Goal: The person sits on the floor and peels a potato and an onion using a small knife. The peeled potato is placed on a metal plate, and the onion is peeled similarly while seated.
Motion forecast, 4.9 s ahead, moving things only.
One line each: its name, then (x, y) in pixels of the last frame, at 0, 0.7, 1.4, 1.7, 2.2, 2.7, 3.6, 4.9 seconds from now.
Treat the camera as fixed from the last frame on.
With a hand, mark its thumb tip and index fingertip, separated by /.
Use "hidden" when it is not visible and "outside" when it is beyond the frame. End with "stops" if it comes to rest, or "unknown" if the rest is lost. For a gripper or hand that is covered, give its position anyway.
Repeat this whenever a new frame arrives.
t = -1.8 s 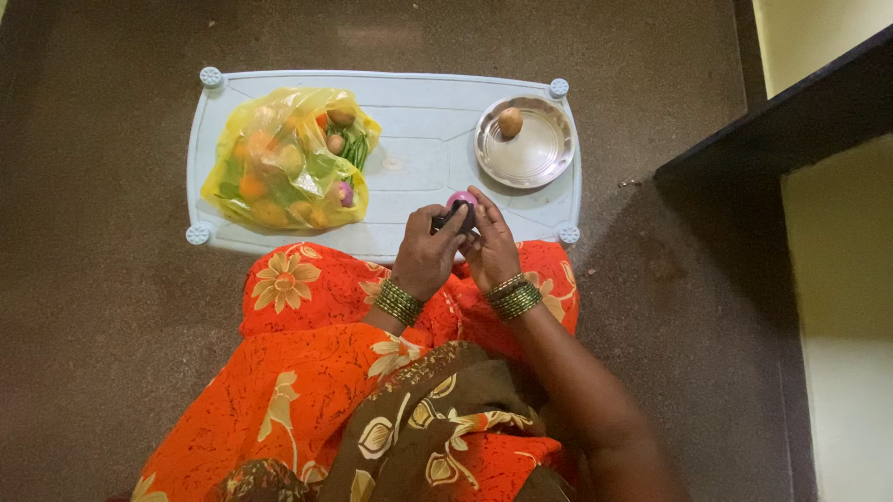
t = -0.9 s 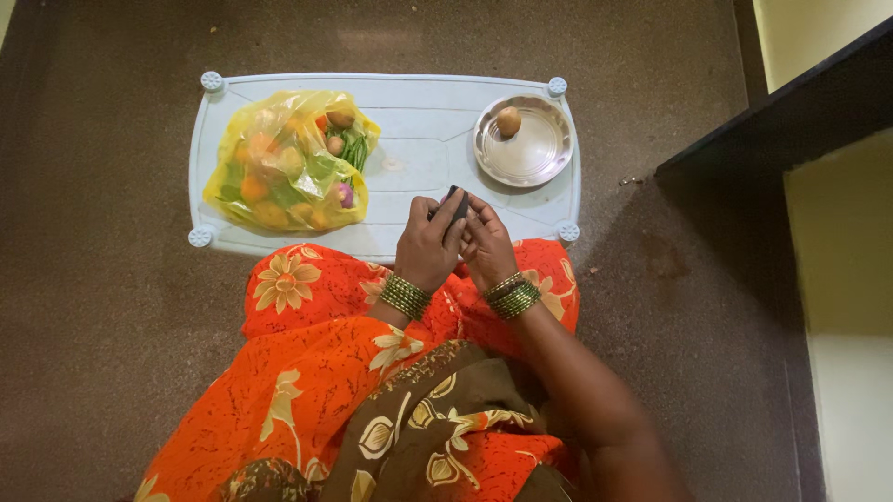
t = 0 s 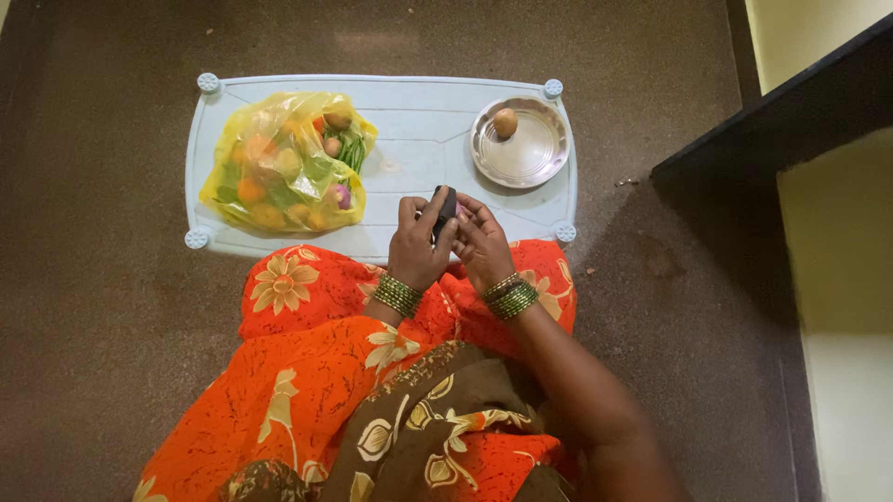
left hand: (455, 223)/(443, 187) (435, 213)/(436, 189) (427, 214)/(433, 197) (437, 212)/(433, 192) (445, 218)/(436, 187) (452, 234)/(457, 194) (440, 214)/(435, 189) (436, 221)/(432, 203)

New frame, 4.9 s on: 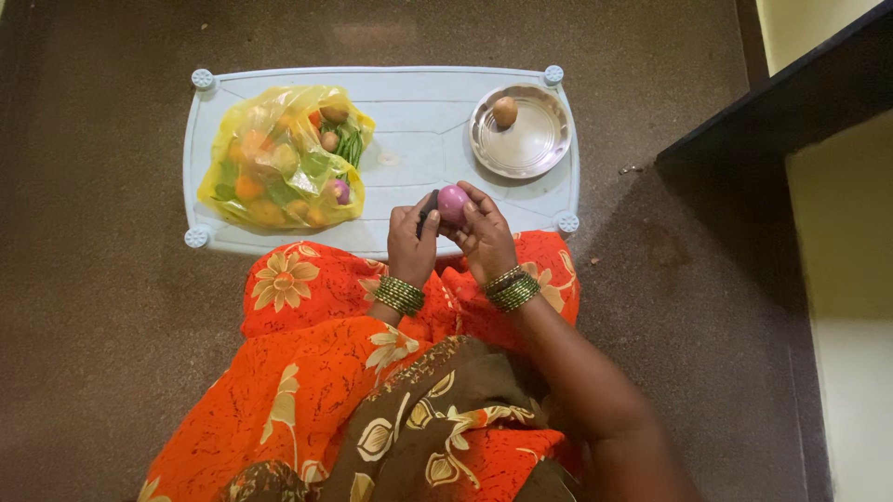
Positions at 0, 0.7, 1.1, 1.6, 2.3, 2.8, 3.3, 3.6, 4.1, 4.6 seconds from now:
purple onion: (452, 204) (455, 204) (455, 204) (456, 205) (446, 206) (445, 212) (444, 217) stops
small flat black peeling tool: (428, 208) (434, 207) (436, 207) (440, 206) (446, 212) (441, 209) (433, 206) (430, 206) (420, 204) (416, 203)
left hand: (435, 214)/(431, 196) (444, 218)/(433, 189) (446, 223)/(438, 188) (450, 225)/(442, 188) (457, 231)/(459, 197) (452, 226)/(449, 196) (444, 212)/(438, 192) (436, 210)/(434, 191) (425, 203)/(430, 193) (419, 201)/(427, 195)
right hand: (471, 201)/(461, 184) (474, 201)/(463, 184) (474, 201)/(464, 184) (469, 205)/(460, 188) (468, 205)/(448, 191) (462, 211)/(445, 198) (454, 214)/(442, 202) (452, 213)/(442, 198) stops

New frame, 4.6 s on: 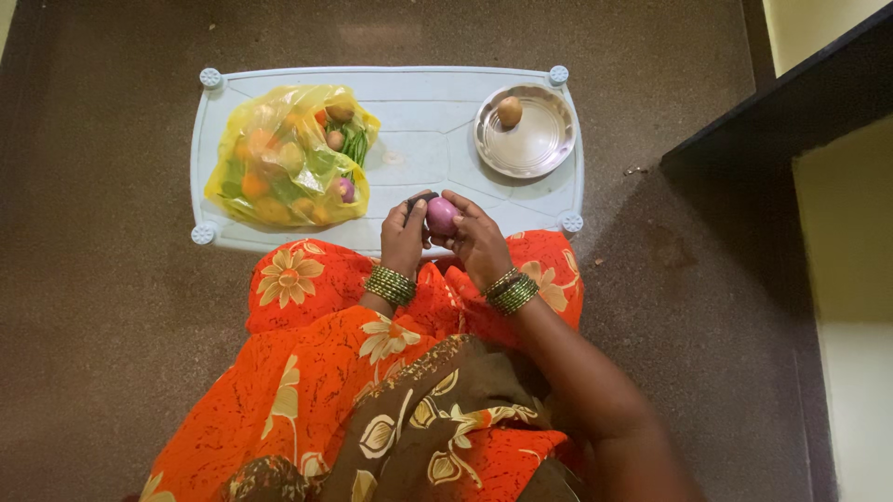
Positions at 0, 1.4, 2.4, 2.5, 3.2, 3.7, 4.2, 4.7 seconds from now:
small flat black peeling tool: (419, 204) (440, 209) (433, 205) (432, 205) (423, 206) (418, 206) (415, 208) (423, 205)
left hand: (422, 201)/(430, 196) (452, 228)/(451, 196) (442, 217)/(438, 194) (438, 214)/(436, 191) (430, 208)/(431, 193) (423, 206)/(430, 200) (422, 206)/(430, 201) (430, 210)/(427, 190)

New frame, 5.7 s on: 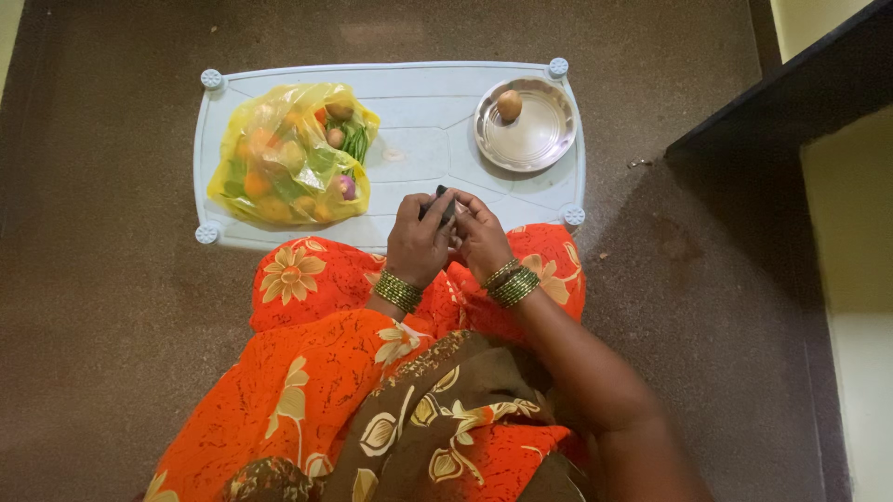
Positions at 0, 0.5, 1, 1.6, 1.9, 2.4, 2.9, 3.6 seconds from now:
purple onion: (452, 212) (449, 209) (443, 214) (441, 221) (505, 165) (522, 116) (515, 117) (516, 121)
small flat black peeling tool: (440, 205) (435, 199) (424, 199) (413, 209) (348, 205) (327, 194) stops
left hand: (449, 222)/(448, 191) (446, 210)/(442, 187) (430, 201)/(433, 189) (413, 209)/(422, 210) (355, 199)/(353, 200) (326, 195)/(335, 189) stops
right hand: (459, 205)/(446, 192) (454, 207)/(445, 196) (455, 214)/(447, 199) (458, 218)/(447, 204) (513, 161)/(514, 152) (518, 126)/(526, 104) (514, 133)/(516, 111) (509, 134)/(514, 112)

